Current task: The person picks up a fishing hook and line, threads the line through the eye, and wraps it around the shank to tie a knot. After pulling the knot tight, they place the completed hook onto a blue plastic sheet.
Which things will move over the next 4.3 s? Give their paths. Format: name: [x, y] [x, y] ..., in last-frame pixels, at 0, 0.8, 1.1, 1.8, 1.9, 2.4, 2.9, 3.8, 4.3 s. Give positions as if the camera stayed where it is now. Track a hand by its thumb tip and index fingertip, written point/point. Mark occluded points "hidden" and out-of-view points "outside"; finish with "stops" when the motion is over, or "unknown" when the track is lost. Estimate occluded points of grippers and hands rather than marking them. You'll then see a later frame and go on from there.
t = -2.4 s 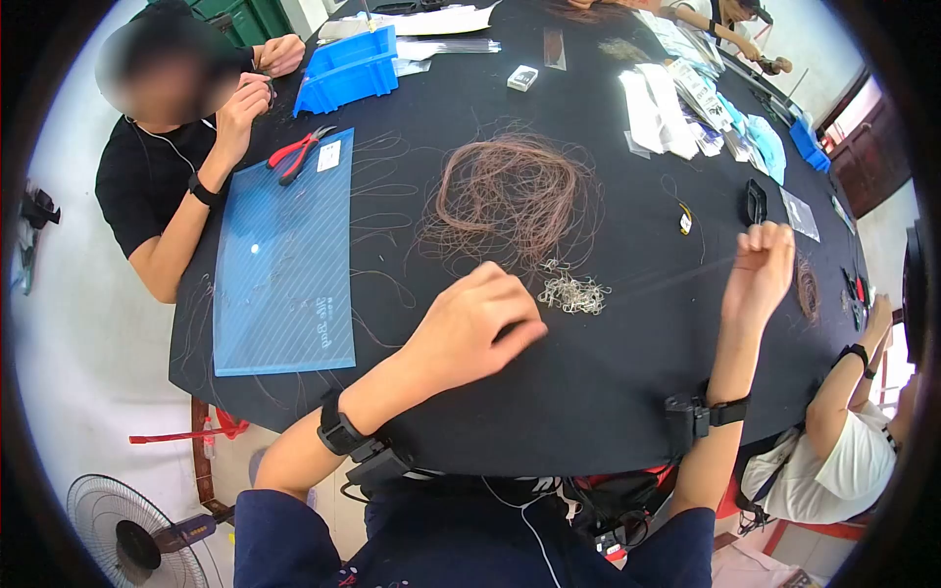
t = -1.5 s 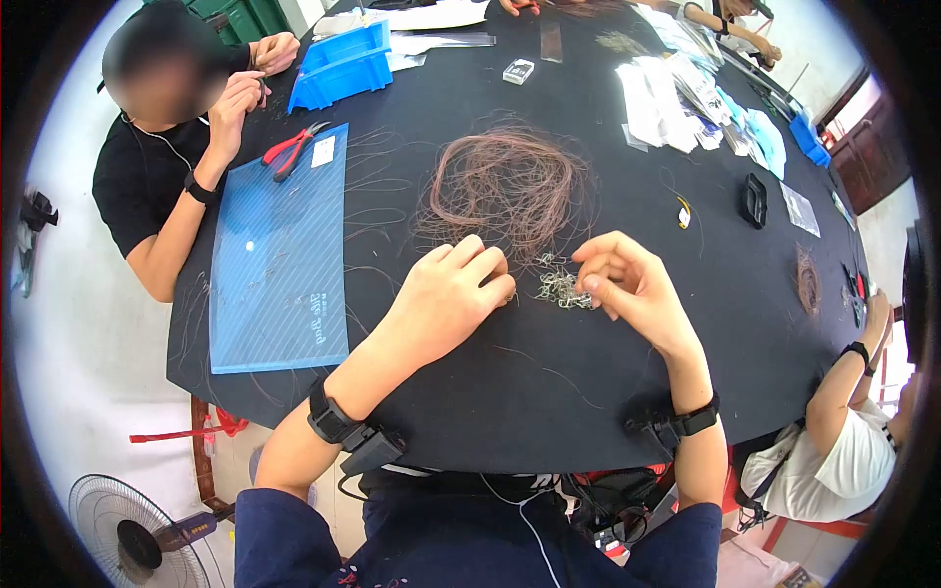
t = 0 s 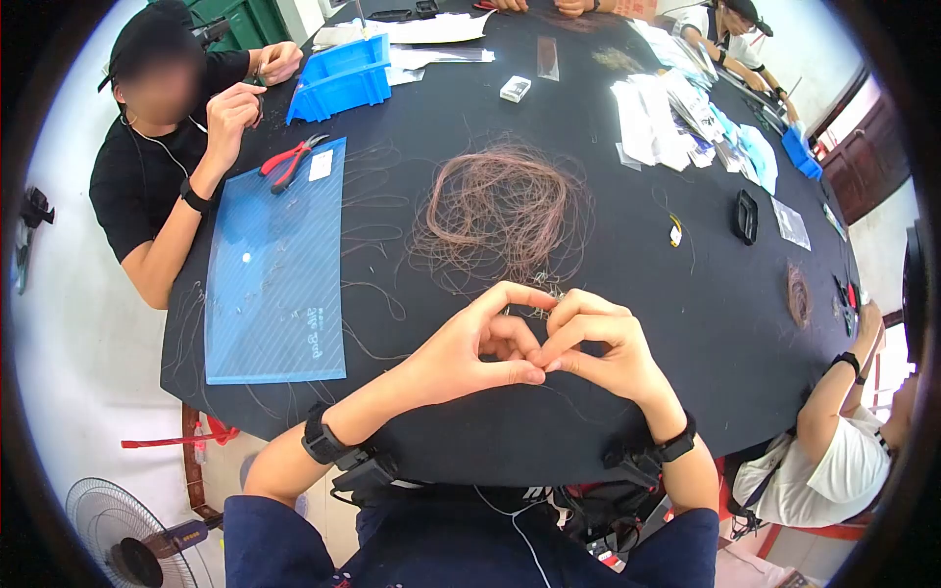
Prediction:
small metal fishing hook: hidden [538, 330] [537, 326] [533, 323] [533, 321] [524, 311] [514, 299] [536, 341] [545, 384]
single strand of brown fishing line: [566, 404] [510, 441] [503, 460] [508, 459] [511, 462] [508, 460] [555, 301] [556, 360] [564, 395]
left hand: [542, 375]/[548, 306] [531, 335]/[532, 322] [522, 331]/[521, 317] [521, 325]/[516, 316] [519, 324]/[514, 314] [526, 354]/[530, 341] [495, 302]/[495, 290] [521, 334]/[523, 326] [530, 377]/[533, 374]
right hand: [545, 368]/[539, 356] [541, 336]/[533, 333] [538, 337]/[539, 327] [530, 343]/[528, 281] [510, 381]/[492, 312] [524, 385]/[499, 289] [638, 297]/[606, 330] [592, 335]/[583, 287] [589, 398]/[581, 374]

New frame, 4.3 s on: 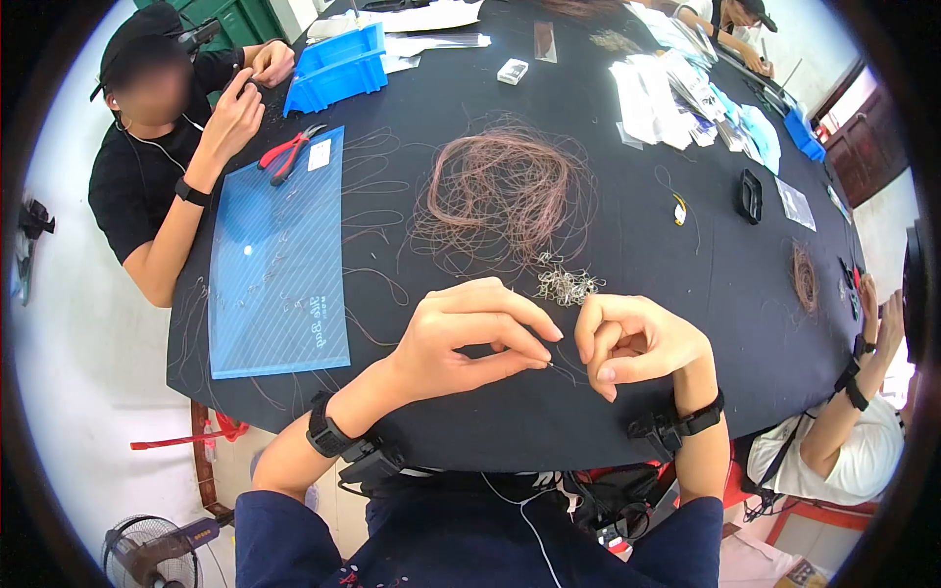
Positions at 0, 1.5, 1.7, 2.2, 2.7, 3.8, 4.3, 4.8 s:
small metal fishing hook: [551, 365] [536, 314] [527, 297] [534, 308] [535, 313] [540, 313] [553, 337] [538, 323]
single strand of brown fishing line: [570, 375] [545, 363] [534, 347] [548, 318] [531, 330] [544, 326] [566, 338] [535, 335]
left hand: [536, 357]/[538, 354] [519, 321]/[512, 318] [513, 307]/[506, 303] [516, 314]/[513, 312] [514, 322]/[520, 315] [515, 317]/[522, 312] [529, 340]/[535, 330] [516, 325]/[519, 315]
right hand: [597, 378]/[588, 353] [560, 346]/[560, 346] [551, 339]/[553, 338] [563, 337]/[568, 333] [540, 340]/[542, 332] [543, 359]/[545, 351] [572, 310]/[574, 303] [536, 360]/[540, 354]

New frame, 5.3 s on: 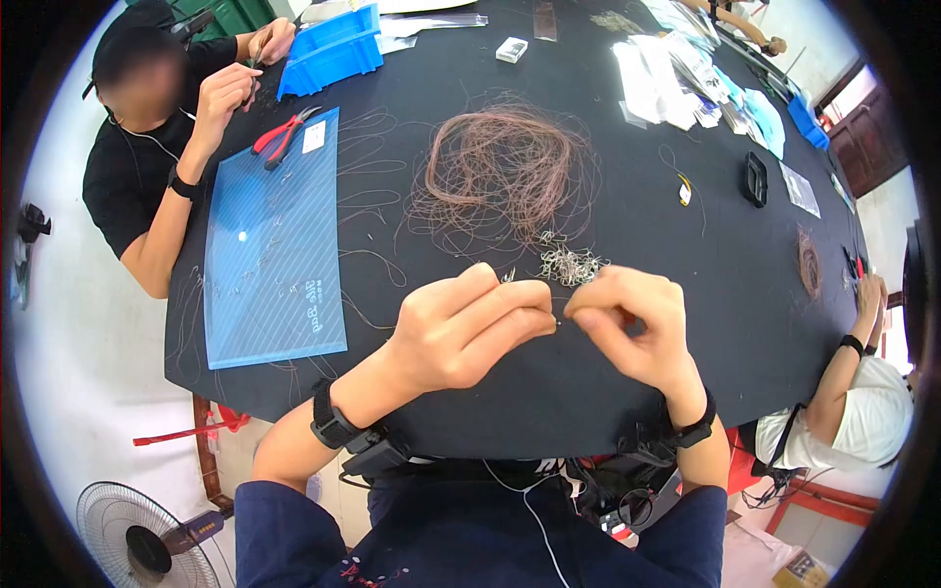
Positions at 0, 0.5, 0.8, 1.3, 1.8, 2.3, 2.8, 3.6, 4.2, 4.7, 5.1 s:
small metal fishing hook: [557, 323] [540, 297] [555, 313] [543, 298] [538, 290] [542, 321] [543, 330] stops
single strand of brown fishing line: [563, 320] [537, 319] [560, 309] [531, 319] [541, 311] [565, 321] [566, 326] [561, 315] [563, 317] stops
left hand: [531, 322]/[538, 310] [517, 290]/[514, 286] [532, 311]/[533, 306] [524, 293]/[518, 286] [521, 292]/[514, 281] [511, 320]/[516, 312] [509, 327]/[514, 320] [521, 334]/[510, 321] stops
right hand: [573, 314]/[575, 306] [535, 358]/[541, 349] [568, 326]/[574, 318] [530, 343]/[534, 333] [530, 364]/[535, 352] [549, 372]/[547, 375] [559, 372]/[551, 381] stops

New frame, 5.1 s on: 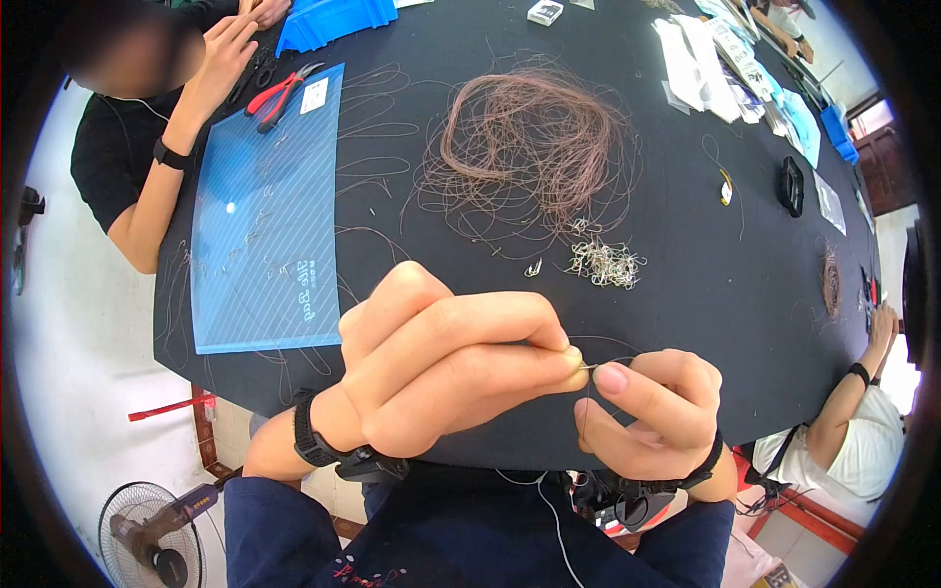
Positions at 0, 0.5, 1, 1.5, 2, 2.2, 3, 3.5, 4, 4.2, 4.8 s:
small metal fishing hook: [589, 367] [590, 368] [589, 368] [595, 358] [590, 348] [588, 345] [581, 331] [600, 367] [616, 400] [574, 291] [611, 376]
single strand of brown fishing line: [610, 347] [610, 347] [612, 347] [619, 347] [593, 326] [583, 333] [594, 331] [588, 315] [610, 351] [563, 314] [601, 339]
right hand: [591, 400]/[581, 418] [591, 399]/[578, 419] [591, 405]/[578, 420] [594, 410]/[578, 421] [617, 344]/[634, 332] [569, 364]/[574, 353] [555, 399]/[557, 388] [573, 342]/[574, 335] [612, 311]/[615, 306] [553, 367]/[556, 359] [588, 313]/[592, 307]

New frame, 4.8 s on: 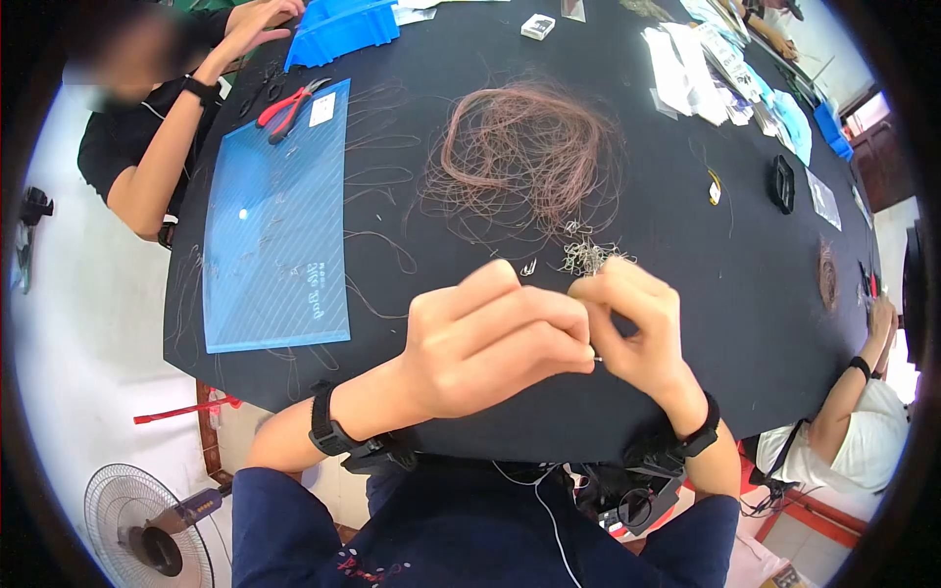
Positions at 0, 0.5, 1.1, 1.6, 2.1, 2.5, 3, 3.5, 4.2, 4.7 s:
small metal fishing hook: [597, 359] [443, 168] [570, 412] [560, 341] [544, 260] [546, 263] hidden hidden [576, 327] [583, 332]
single strand of brown fishing line: [588, 326] [503, 253] [602, 319] [587, 284] [575, 284] [560, 284] [624, 370] [572, 390] [601, 313] [604, 321]
left hand: [572, 354]/[572, 344] [424, 161]/[440, 154] [556, 407]/[557, 400] [533, 296]/[538, 297] [523, 257]/[525, 259] [534, 271]/[532, 261] [540, 500]/[536, 494] [596, 480]/[593, 480] [553, 328]/[551, 327] [557, 337]/[561, 336]
right hand: [577, 305]/[579, 298] [541, 341]/[545, 321] [630, 249]/[626, 234] [624, 268]/[626, 243] [639, 236]/[608, 207] [574, 343]/[548, 346] [667, 232]/[640, 254] [563, 305]/[542, 291] [602, 351]/[605, 298] [581, 334]/[598, 318]

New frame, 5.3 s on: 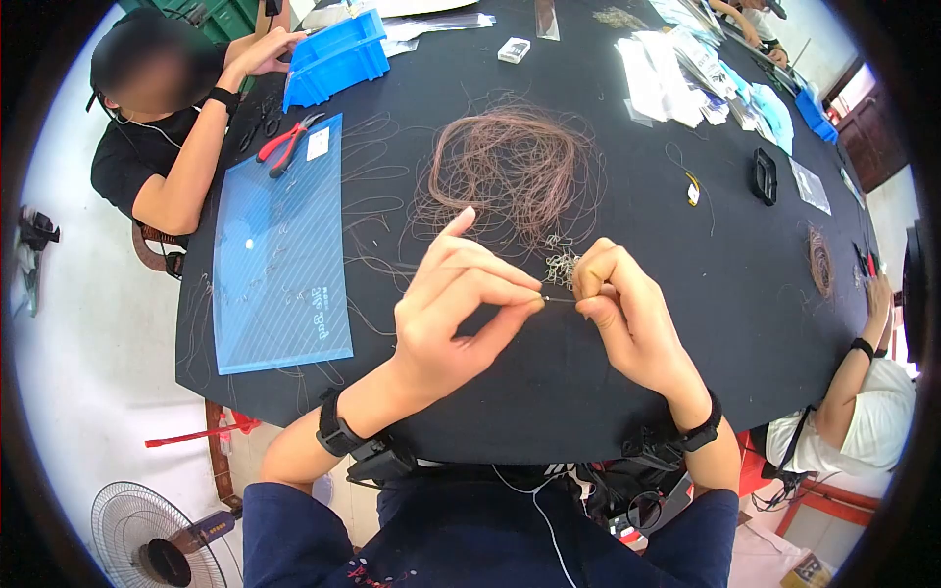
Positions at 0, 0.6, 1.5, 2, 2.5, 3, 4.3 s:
small metal fishing hook: [545, 298] [434, 189] [345, 165] [447, 253] [534, 400] [536, 360] [535, 337]
single strand of brown fishing line: [565, 300] [573, 190] [585, 149] [661, 262] [644, 245] [637, 243] [635, 236]
left hand: [527, 297]/[524, 298] [419, 195]/[416, 193] [325, 178]/[328, 164] [431, 249]/[418, 238] [523, 402]/[518, 377] [538, 358]/[531, 307] [514, 328]/[512, 321]
right hand: [569, 304]/[590, 295] [691, 195]/[689, 206] [776, 184]/[769, 187] [815, 203]/[827, 197] [535, 405]/[532, 377] [519, 379]/[539, 341] [526, 345]/[544, 322]

